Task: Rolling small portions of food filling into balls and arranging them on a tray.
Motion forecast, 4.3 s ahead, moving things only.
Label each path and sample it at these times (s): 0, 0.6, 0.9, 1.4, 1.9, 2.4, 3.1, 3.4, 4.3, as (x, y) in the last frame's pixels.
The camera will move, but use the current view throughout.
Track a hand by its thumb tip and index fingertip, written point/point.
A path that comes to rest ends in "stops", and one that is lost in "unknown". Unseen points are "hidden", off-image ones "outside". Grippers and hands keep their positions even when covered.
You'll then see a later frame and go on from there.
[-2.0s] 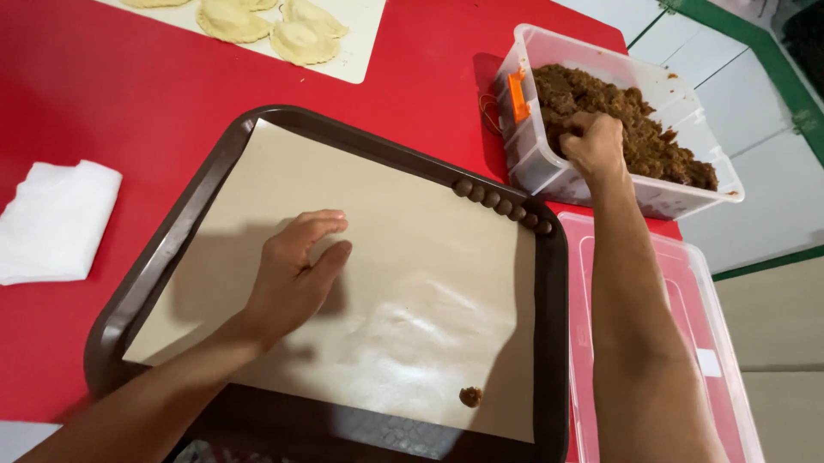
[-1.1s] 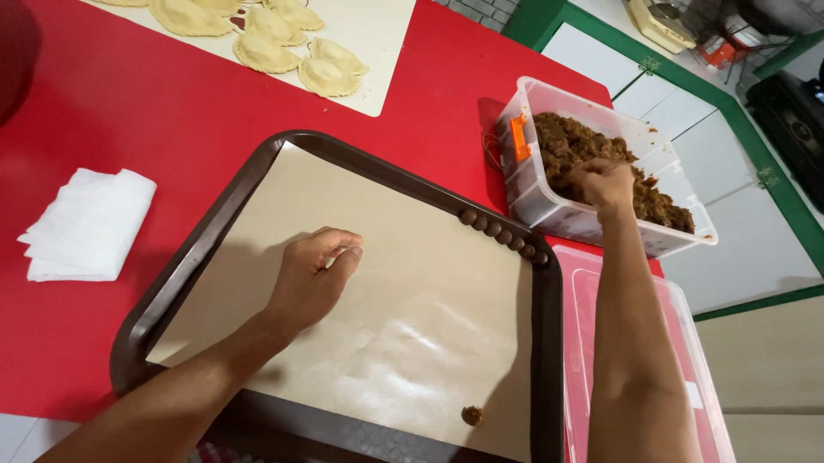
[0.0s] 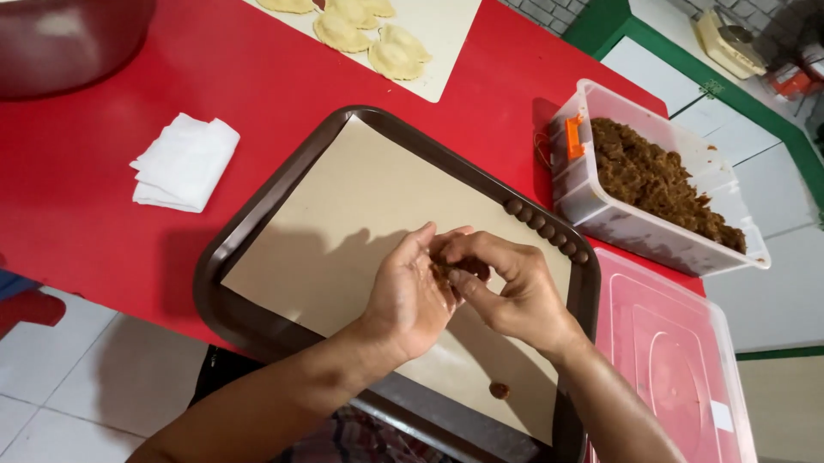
small ball of brown filling: (442, 268) (445, 274) (439, 261) (432, 261) (415, 268) (425, 271) (428, 275) (428, 275) (435, 281)
left hand: (430, 216)/(467, 227) (452, 239)/(463, 237) (430, 224)/(459, 238) (441, 244)/(449, 241) (408, 233)/(436, 249) (409, 234)/(445, 251) (412, 235)/(450, 255) (411, 236)/(452, 253) (439, 249)/(458, 242)
right hand: (447, 273)/(441, 254) (466, 280)/(444, 243) (500, 268)/(497, 211) (617, 170)/(608, 164) (607, 190)/(608, 188) (613, 187)/(616, 191) (613, 191)/(618, 193) (623, 170)/(626, 171) (447, 283)/(435, 261)

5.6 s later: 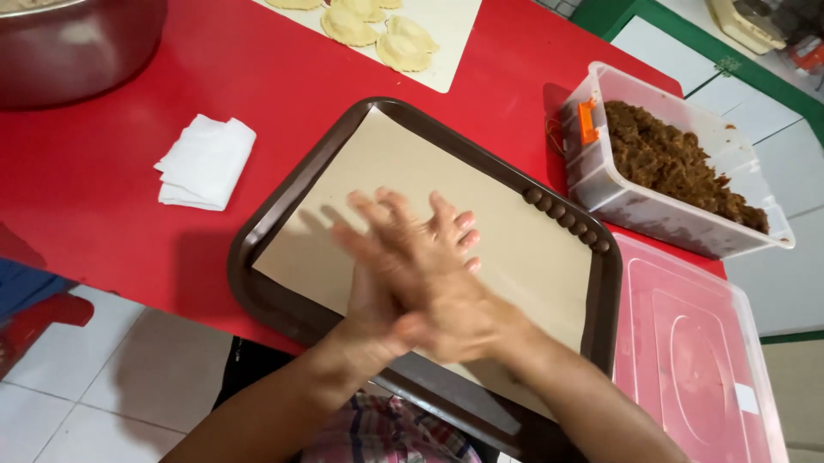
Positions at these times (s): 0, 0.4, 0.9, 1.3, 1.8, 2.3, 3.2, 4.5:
left hand: (400, 214)/(418, 228) (381, 209)/(445, 203) (359, 201)/(427, 185) (376, 213)/(437, 205) (375, 204)/(440, 197) (380, 278)/(396, 223) (395, 217)/(432, 226) (436, 214)/(473, 193)
right hand: (397, 313)/(353, 216) (407, 255)/(380, 159) (425, 283)/(418, 261) (475, 243)/(475, 247) (624, 183)/(633, 183) (419, 241)/(401, 190) (400, 292)/(364, 211) (462, 257)/(412, 169)

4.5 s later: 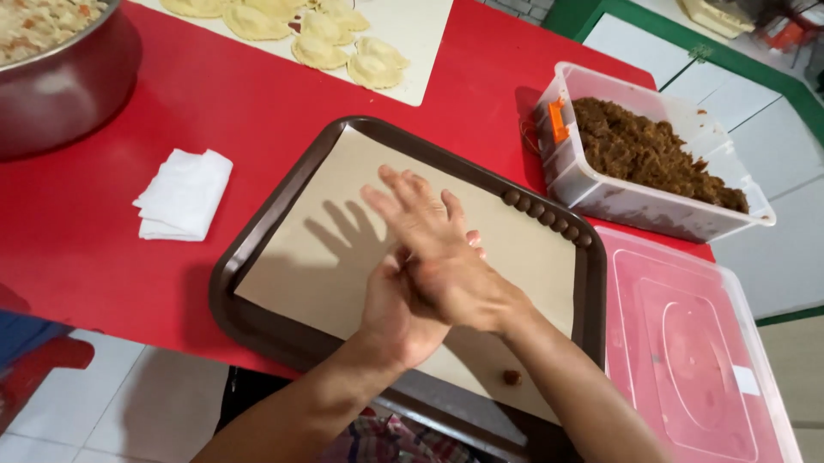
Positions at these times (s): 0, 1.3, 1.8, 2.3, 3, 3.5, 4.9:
small ball of brown filling: hidden (414, 292) (412, 285) (409, 277) (421, 277) hidden (386, 268)
left hand: (406, 228)/(441, 204) (388, 221)/(423, 234) (360, 215)/(415, 200) (382, 216)/(415, 229) (388, 214)/(415, 217) (336, 268)/(363, 198) (340, 205)/(408, 198)
right hand: (433, 268)/(377, 187) (402, 270)/(381, 165) (369, 323)/(330, 247) (412, 230)/(382, 158) (413, 238)/(378, 167) (372, 298)/(336, 221) (429, 253)/(422, 214)

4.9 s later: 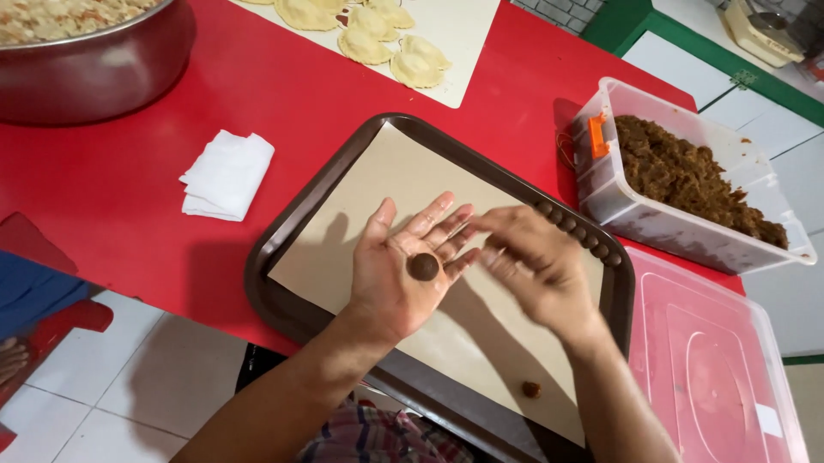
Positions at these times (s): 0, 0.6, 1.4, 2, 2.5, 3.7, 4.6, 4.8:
small ball of brown filling: (422, 266) (431, 279) hidden hidden hidden (462, 278) (497, 283) (492, 277)
left hand: (385, 200)/(450, 199) (400, 207)/(464, 208) (400, 195)/(440, 189) (402, 239)/(429, 187) (409, 229)/(438, 193) (437, 209)/(496, 217) (501, 264)/(513, 264) (491, 258)/(509, 264)
right hand: (474, 256)/(471, 217) (447, 269)/(444, 217) (407, 286)/(381, 203) (410, 323)/(375, 234) (422, 276)/(407, 193) (467, 287)/(447, 216) (518, 296)/(526, 251) (558, 293)/(558, 269)

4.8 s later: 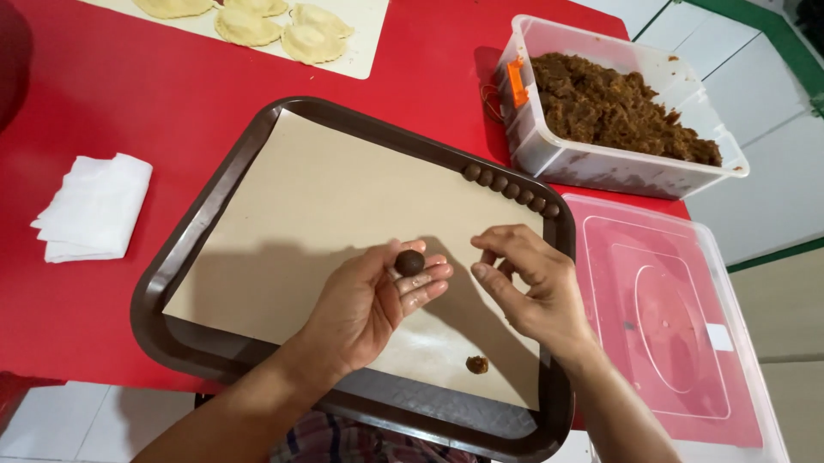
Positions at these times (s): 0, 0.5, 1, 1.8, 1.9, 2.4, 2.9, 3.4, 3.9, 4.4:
small ball of brown filling: (409, 262) (414, 263) (426, 273) (425, 277) (425, 278) (424, 284) (419, 277) (419, 272) (422, 275) (422, 284)
left hand: (402, 243)/(428, 243) (411, 258)/(417, 241) (420, 273)/(426, 251) (416, 276)/(426, 257) (421, 286)/(429, 260) (414, 280)/(426, 266) (409, 275)/(419, 259) (410, 269)/(425, 265) (413, 271)/(429, 267) (416, 273)/(435, 273)
right hand: (476, 267)/(470, 242) (447, 284)/(447, 260) (432, 285)/(431, 266) (436, 288)/(433, 271) (436, 286)/(436, 275) (432, 292)/(428, 282) (429, 288)/(419, 271) (434, 287)/(428, 268) (432, 285)/(428, 265) (431, 287)/(426, 281)

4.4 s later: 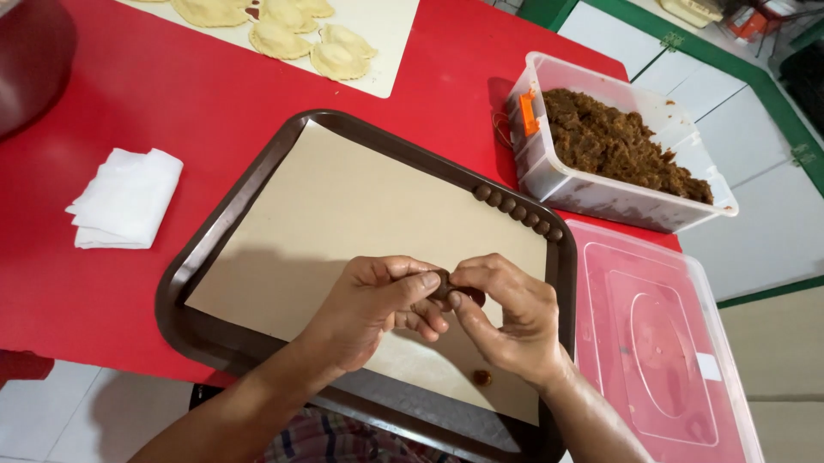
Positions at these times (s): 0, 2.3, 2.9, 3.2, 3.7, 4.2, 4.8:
small ball of brown filling: (442, 287) hidden (391, 273) hidden hidden hidden hidden
left hand: (437, 276)/(451, 279) (334, 219)/(394, 200) (366, 216)/(375, 229) (355, 200)/(391, 190) (358, 222)/(395, 192) (357, 212)/(418, 208) (435, 228)/(431, 228)
right hand: (451, 289)/(448, 283) (340, 321)/(291, 242) (417, 266)/(352, 179) (367, 281)/(321, 193) (357, 284)/(323, 199) (344, 363)/(304, 256) (570, 123)/(574, 105)

